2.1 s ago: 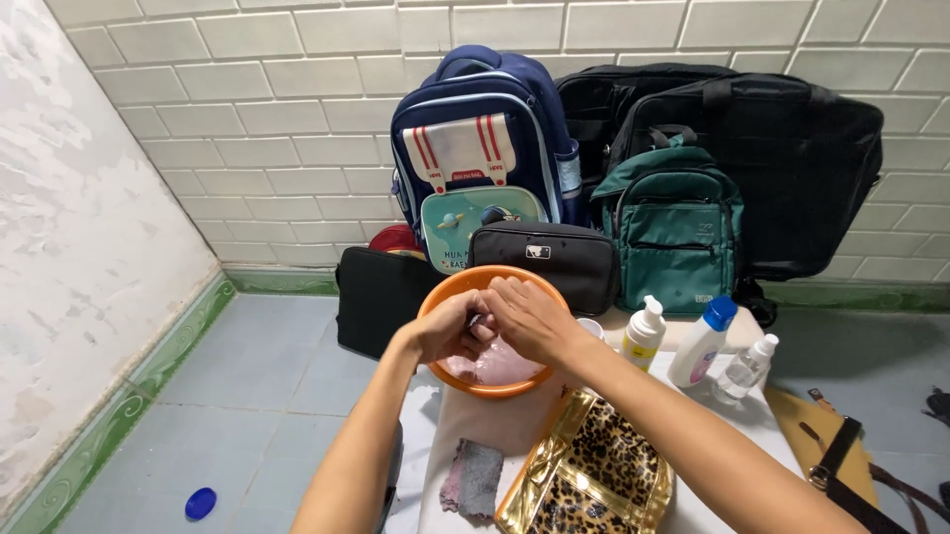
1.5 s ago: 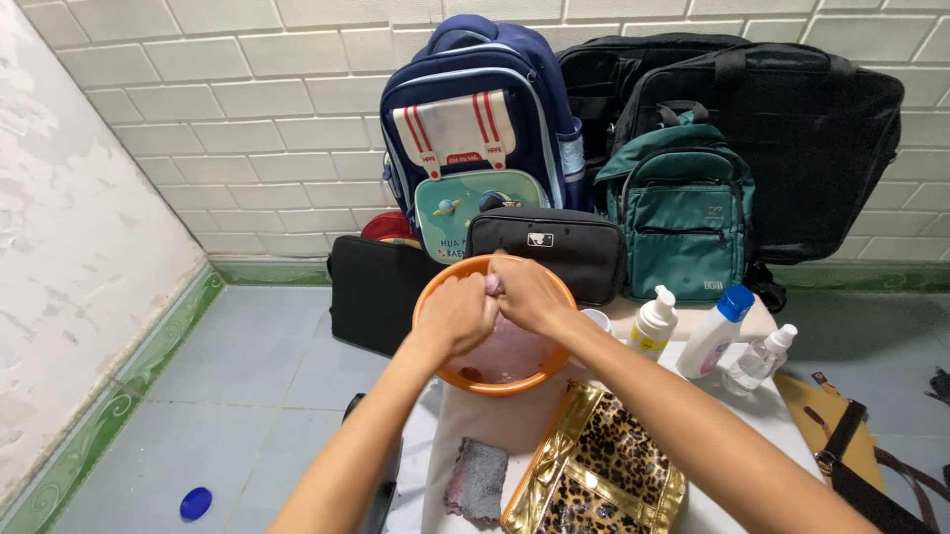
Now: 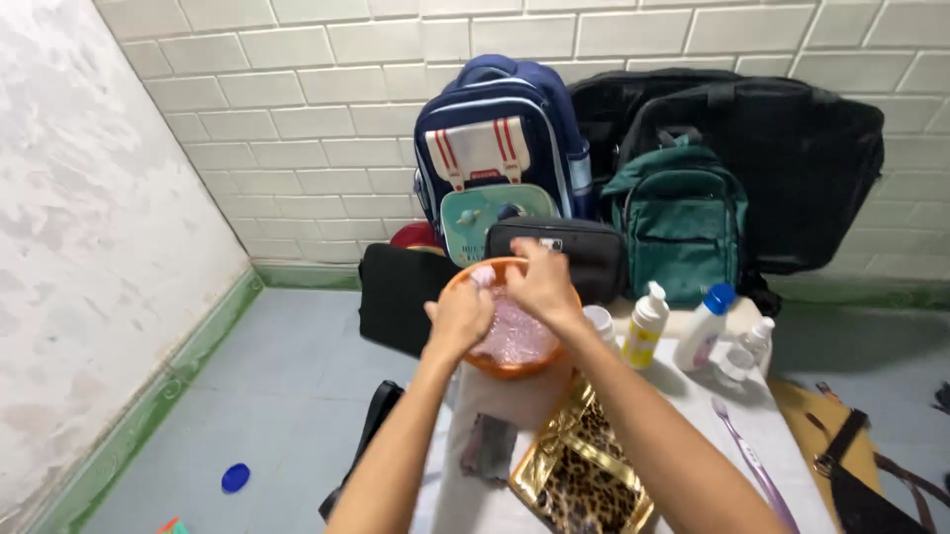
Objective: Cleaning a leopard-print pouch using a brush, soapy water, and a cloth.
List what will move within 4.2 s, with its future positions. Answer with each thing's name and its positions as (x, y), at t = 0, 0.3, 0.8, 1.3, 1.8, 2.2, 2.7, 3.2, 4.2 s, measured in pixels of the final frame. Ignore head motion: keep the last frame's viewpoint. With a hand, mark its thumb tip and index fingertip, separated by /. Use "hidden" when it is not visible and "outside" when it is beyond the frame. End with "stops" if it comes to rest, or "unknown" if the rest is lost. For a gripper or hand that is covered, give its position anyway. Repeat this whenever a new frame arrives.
grey and pink cloth: (482, 279) (473, 276) (539, 513) outside outside outside outside outside (486, 485)
leopard-print pouch with gold trim: (582, 472) (582, 472) (582, 472) (582, 472) (582, 472) (582, 472) (582, 472) (582, 472) (592, 439)
left hand: (487, 288)/(479, 298) (454, 295)/(453, 286) outside/(548, 533) outside outside outside outside outside (473, 488)/(472, 456)
right hand: (517, 264)/(508, 264) (517, 263)/(520, 253) (546, 525)/(532, 512) outside outside outside outside outside (626, 485)/(666, 437)

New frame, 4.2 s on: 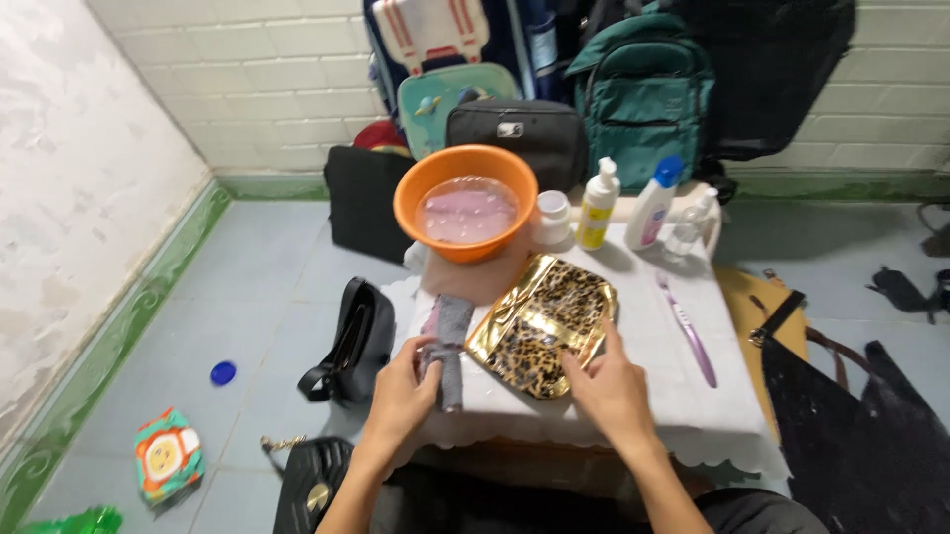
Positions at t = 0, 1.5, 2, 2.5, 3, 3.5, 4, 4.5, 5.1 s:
leopard-print pouch with gold trim: (543, 326) (569, 337) stops
yellow and white foam pump bottle: (597, 206) (595, 204) (624, 221) (681, 363) (617, 367) (630, 378) (672, 228) (597, 198) (604, 205)
left hand: (432, 368)/(431, 343) (553, 396)/(553, 372) (554, 398)/(553, 377) (546, 398)/(546, 380) (549, 395)/(542, 380) (550, 396)/(542, 382) (550, 399)/(544, 386) (551, 398)/(546, 386) (549, 394)/(528, 369)
right hand: (567, 357)/(607, 318) (580, 219)/(610, 188) (608, 238)/(624, 205) (669, 368)/(677, 277) (616, 390)/(579, 331) (620, 393)/(598, 337) (645, 236)/(683, 190) (578, 199)/(607, 157) (689, 339)/(699, 333)

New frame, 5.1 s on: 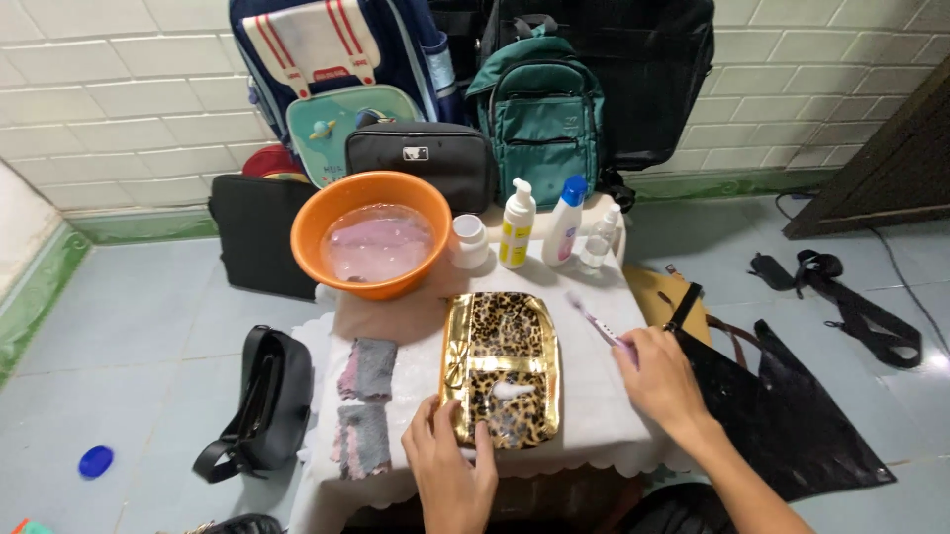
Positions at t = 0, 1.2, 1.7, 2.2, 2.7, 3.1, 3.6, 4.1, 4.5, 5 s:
leopard-print pouch with gold trim: (502, 369) (529, 367) (533, 358) (532, 362) stops
purple and white toothbrush: (606, 331) (529, 375) (492, 392) (492, 389) (499, 374) (515, 372) (523, 366) (531, 374) (537, 365) (533, 363)
left hand: (485, 430)/(460, 407) (444, 364)/(443, 353) (442, 362)/(439, 352) (442, 365)/(438, 357) (441, 366)/(437, 357) (443, 368)/(439, 356) (443, 375)/(446, 351) (448, 374)/(445, 350) (448, 375)/(444, 349) (441, 397)/(436, 370)
right hand: (614, 351)/(622, 343) (553, 373)/(540, 368) (512, 378)/(523, 384) (509, 372)/(520, 376) (516, 366)/(522, 368) (532, 383)/(530, 385) (535, 380)/(540, 379) (545, 375)/(553, 377) (538, 370)/(542, 376) (539, 345)/(547, 348)

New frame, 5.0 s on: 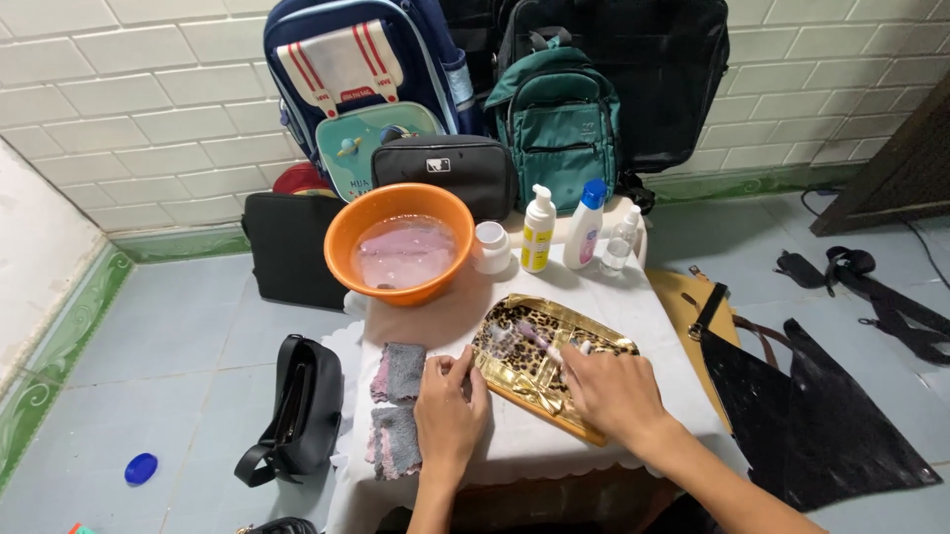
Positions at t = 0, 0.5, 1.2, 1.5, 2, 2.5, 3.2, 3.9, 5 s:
purple and white toothbrush: (558, 357) (543, 352) (532, 358) (534, 353) (543, 374) (553, 406) (516, 405) (543, 426) (582, 400)
left hand: (470, 399)/(465, 374) (475, 388)/(469, 363) (475, 378)/(470, 354) (476, 378)/(470, 353) (476, 378)/(470, 352) (476, 377)/(469, 353) (474, 379)/(472, 353) (484, 381)/(477, 349) (505, 387)/(477, 349)
right hand: (564, 348)/(572, 350) (552, 357)/(562, 358) (539, 357)/(543, 355) (546, 358)/(543, 349) (551, 380)/(554, 376) (566, 401)/(567, 402) (528, 414)/(527, 397) (565, 426)/(566, 421) (597, 417)/(599, 416)

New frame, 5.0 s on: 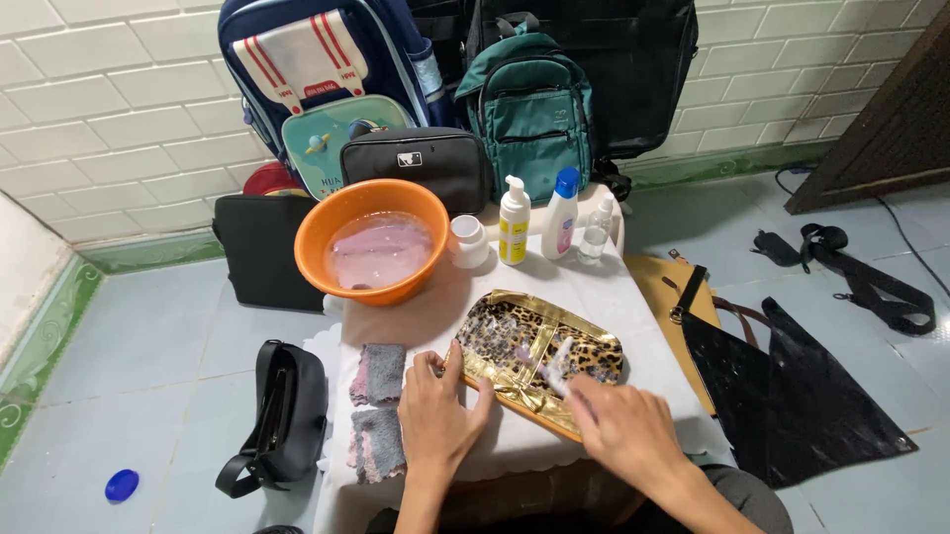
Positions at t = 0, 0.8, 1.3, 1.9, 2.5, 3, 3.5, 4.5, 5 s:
purple and white toothbrush: (561, 387) (549, 396) (575, 352) (548, 356) (545, 336) (536, 323) (533, 339) (554, 278) (547, 265)
right hand: (576, 403)/(579, 402) (558, 411)/(567, 414) (583, 365)/(591, 372) (566, 357)/(563, 354) (548, 342)/(552, 349) (545, 336)/(543, 325) (546, 353)/(543, 336) (570, 282)/(563, 278) (573, 260)/(553, 257)

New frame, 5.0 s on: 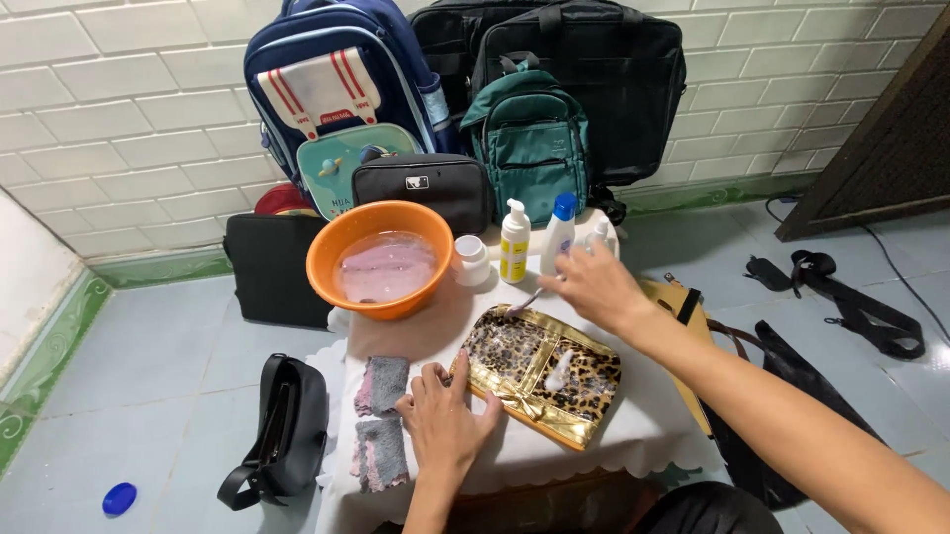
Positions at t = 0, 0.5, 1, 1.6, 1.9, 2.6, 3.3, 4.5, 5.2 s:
purple and white toothbrush: (549, 285) (566, 323) (577, 359) (523, 349) (519, 374) (517, 366) (533, 383) (608, 389) (606, 374)
left hand: (490, 391)/(462, 351) (491, 390)/(461, 349) (492, 390)/(455, 348) (493, 393)/(453, 353) (495, 393)/(451, 355) (487, 393)/(446, 361) (485, 393)/(449, 358) (509, 395)/(455, 353) (510, 398)/(455, 355)
right hand: (573, 280)/(555, 277) (589, 323)/(569, 321) (589, 381)/(583, 369) (542, 371)/(518, 328) (535, 378)/(517, 351) (525, 399)/(508, 367) (547, 410)/(520, 372) (626, 406)/(606, 378) (626, 404)/(591, 382)

